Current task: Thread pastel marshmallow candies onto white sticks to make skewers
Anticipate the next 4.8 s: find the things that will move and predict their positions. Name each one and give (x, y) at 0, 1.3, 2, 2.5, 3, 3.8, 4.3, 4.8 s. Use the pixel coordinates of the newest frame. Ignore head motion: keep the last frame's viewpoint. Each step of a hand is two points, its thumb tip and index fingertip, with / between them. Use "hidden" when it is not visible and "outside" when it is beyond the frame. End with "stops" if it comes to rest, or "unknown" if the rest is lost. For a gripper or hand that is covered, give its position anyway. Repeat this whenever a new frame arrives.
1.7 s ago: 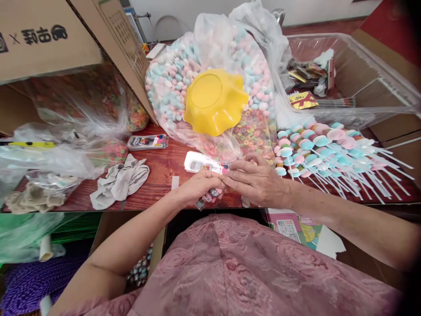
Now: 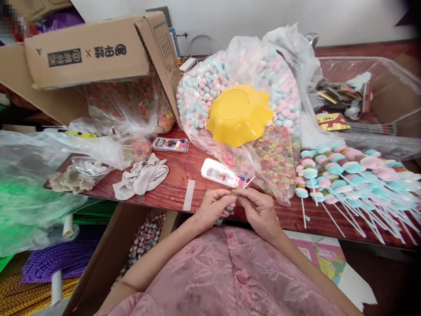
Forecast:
wrapped marshmallow skewer: (228, 209) (223, 228) (227, 222) (237, 180) (241, 169) hidden hidden hidden
gold twist tie: (235, 194) (243, 227) (236, 229) hidden hidden hidden hidden hidden
left hand: (237, 198)/(235, 206) (243, 231)/(241, 231) (231, 226)/(228, 220) (251, 182)/(252, 183) (240, 193)/(244, 184) (163, 214)/(167, 209) (223, 179)/(226, 181) (226, 181)/(228, 184)
right hand: (240, 196)/(231, 194) (253, 234)/(242, 237) (241, 228)/(240, 233) (244, 191)/(249, 202) (242, 195)/(240, 201) (224, 206)/(220, 209) (314, 216)/(307, 210) (323, 188)/(312, 178)

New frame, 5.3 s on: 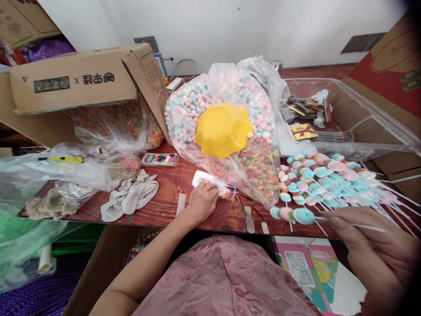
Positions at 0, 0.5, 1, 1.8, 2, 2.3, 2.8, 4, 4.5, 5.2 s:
marshmallow skewer with blue ends: (294, 215) (285, 217) (286, 218) (279, 220) (277, 220) (240, 208) (232, 207) (254, 203) (240, 209) (231, 213)
clear printed candy wrapper: hidden hidden (216, 189) (219, 190) (219, 192) (224, 194) (222, 196) (227, 208) (231, 211) (217, 232)
left hand: (216, 194)/(217, 196) (218, 192)/(217, 196) (216, 188)/(217, 193) (219, 195)/(216, 197) (222, 193)/(214, 195) (229, 194)/(222, 194) (222, 192)/(223, 196) (235, 205)/(234, 204) (257, 231)/(251, 221) (256, 233)/(246, 220)
right hand: (329, 223)/(321, 217) (304, 223)/(299, 220) (304, 226)/(300, 221) unknown

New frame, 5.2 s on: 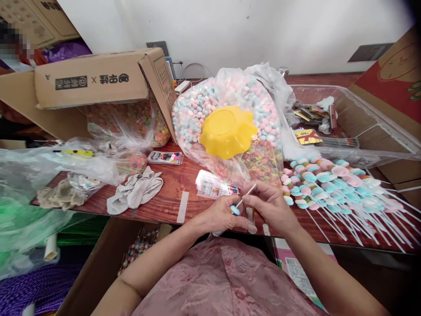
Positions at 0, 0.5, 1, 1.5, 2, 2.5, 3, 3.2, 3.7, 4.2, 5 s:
marshmallow skewer with blue ends: (234, 212) (222, 224) (230, 211) (232, 199) (238, 194) (222, 215) (220, 210) (219, 208) (226, 196) (212, 208) (221, 205)
clear printed candy wrapper: (220, 229) (218, 228) (228, 214) (230, 207) (238, 199) (218, 225) (215, 217) (213, 214) (212, 213) (210, 212) (219, 210)
right hand: (243, 196)/(244, 198) (237, 198)/(240, 205) (236, 189)/(242, 195) (236, 191)/(238, 200) (242, 188)/(237, 190) (244, 197)/(227, 194) (239, 202)/(239, 207) (240, 199)/(231, 201) (243, 196)/(238, 197) (246, 206)/(244, 211) (234, 201)/(235, 194)

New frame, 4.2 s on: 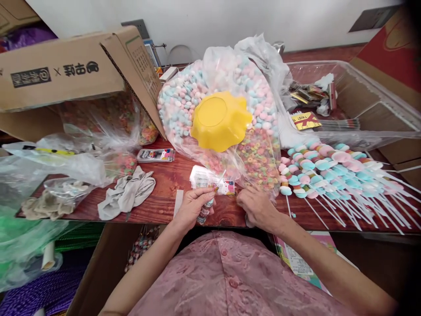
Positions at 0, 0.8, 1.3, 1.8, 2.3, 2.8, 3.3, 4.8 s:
marshmallow skewer with blue ends: (207, 207) (216, 204) (225, 211) (213, 236) (214, 242) (219, 231) (226, 187) hidden
clear printed candy wrapper: (205, 212) (213, 209) (210, 222) (207, 237) (208, 242) (218, 231) (226, 182) hidden
gold twist tie: hidden (227, 196) (233, 207) (233, 231) (231, 245) (230, 238) hidden hidden
left hand: (216, 193)/(217, 195) (225, 193)/(226, 200) (232, 214)/(229, 219) (232, 236)/(232, 233) (226, 255)/(237, 225) (219, 243)/(226, 231) (232, 217)/(236, 219) (215, 192)/(221, 189)
right hand: (243, 200)/(240, 205) (229, 198)/(229, 191) (234, 210)/(235, 216) (243, 241)/(230, 241) (242, 248)/(230, 247) (236, 241)/(230, 245) (233, 192)/(236, 202) (259, 205)/(253, 205)

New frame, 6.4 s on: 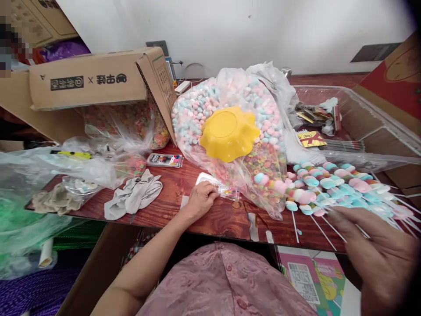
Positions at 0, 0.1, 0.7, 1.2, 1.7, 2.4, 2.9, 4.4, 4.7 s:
mostly pink marshmallow skewer: hidden (264, 193) (245, 198) (246, 200) (241, 202) (228, 203) (230, 207) (233, 218) (234, 218)
clear printed candy wrapper: (220, 189) (219, 189) (214, 187) (216, 188) (216, 189) (216, 197) (219, 201) (222, 222) (223, 220)
left hand: (217, 193)/(217, 197) (217, 192)/(216, 196) (215, 194)/(214, 198) (215, 196)/(214, 203) (219, 198)/(217, 204) (221, 204)/(220, 204) (225, 205)/(221, 204) (218, 227)/(221, 225) (221, 229)/(229, 224)

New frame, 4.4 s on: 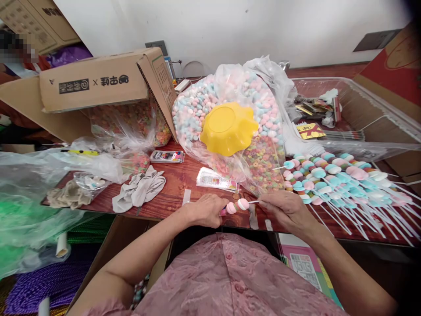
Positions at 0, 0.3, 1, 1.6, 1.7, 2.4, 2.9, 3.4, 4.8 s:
mostly pink marshmallow skewer: (233, 207) (234, 207) (237, 187) (223, 189) (223, 188) (220, 192) (219, 191) (222, 188) (214, 191)
clear printed candy wrapper: (223, 212) (224, 209) (215, 179) (200, 173) (202, 173) (204, 170) (204, 173) (213, 177) (200, 176)
left hand: (219, 217)/(222, 214) (222, 217)/(230, 213) (234, 205)/(231, 193) (209, 166)/(211, 174) (211, 166)/(212, 174) (214, 167)/(216, 177) (210, 174)/(215, 181) (220, 179)/(224, 178) (205, 166)/(209, 175)
right hand: (262, 202)/(256, 205) (265, 203)/(258, 205) (267, 204)/(261, 205) (253, 215)/(249, 206) (253, 213)/(248, 204) (242, 214)/(237, 216) (239, 209)/(238, 217) (235, 206)/(234, 215) (234, 207)/(234, 217)

